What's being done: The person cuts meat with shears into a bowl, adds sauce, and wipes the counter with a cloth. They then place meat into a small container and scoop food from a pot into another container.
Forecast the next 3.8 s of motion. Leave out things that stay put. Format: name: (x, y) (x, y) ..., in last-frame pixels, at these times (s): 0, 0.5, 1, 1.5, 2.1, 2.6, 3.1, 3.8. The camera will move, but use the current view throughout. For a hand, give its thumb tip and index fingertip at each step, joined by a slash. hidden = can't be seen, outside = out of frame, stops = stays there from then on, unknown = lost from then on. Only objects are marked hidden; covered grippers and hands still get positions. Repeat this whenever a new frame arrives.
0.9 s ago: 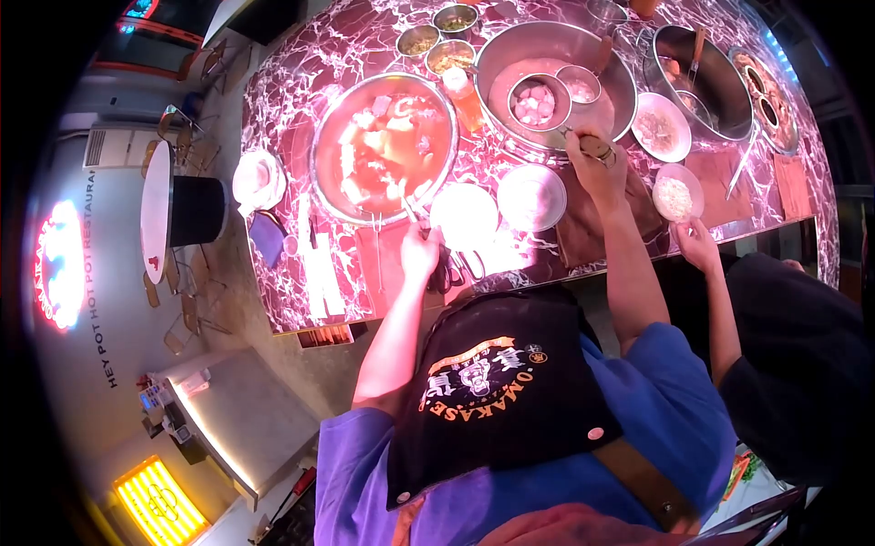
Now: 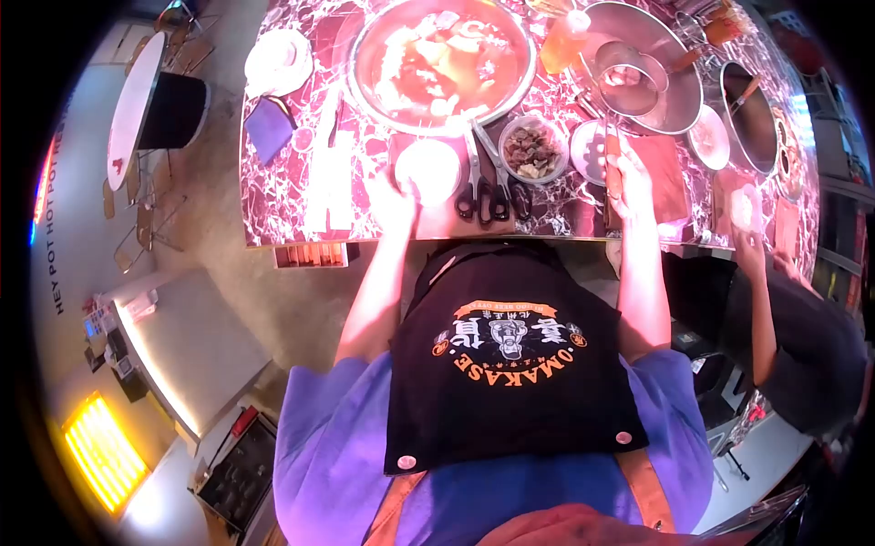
metal strainer basket with wooden handle: (626, 82) (619, 81) (574, 72) (564, 58) (586, 45) (629, 73) (608, 76) (590, 77)
round plastic container of meat: (533, 147) (533, 147) (537, 137) (532, 122) (549, 106) (541, 108) (491, 138) (425, 210)
left hand: (409, 177)/(395, 171) (512, 152)/(510, 159) (517, 135)/(515, 146) (501, 136)/(502, 136) (514, 120)/(513, 123) (516, 147)/(513, 135) (462, 160)/(465, 164) (401, 232)/(400, 239)
right hand: (611, 157)/(610, 140) (597, 181)/(618, 157) (557, 201)/(589, 173) (560, 196)/(592, 165) (578, 183)/(611, 150) (616, 154)/(624, 135) (630, 69)/(622, 72) (515, 167)/(513, 164)

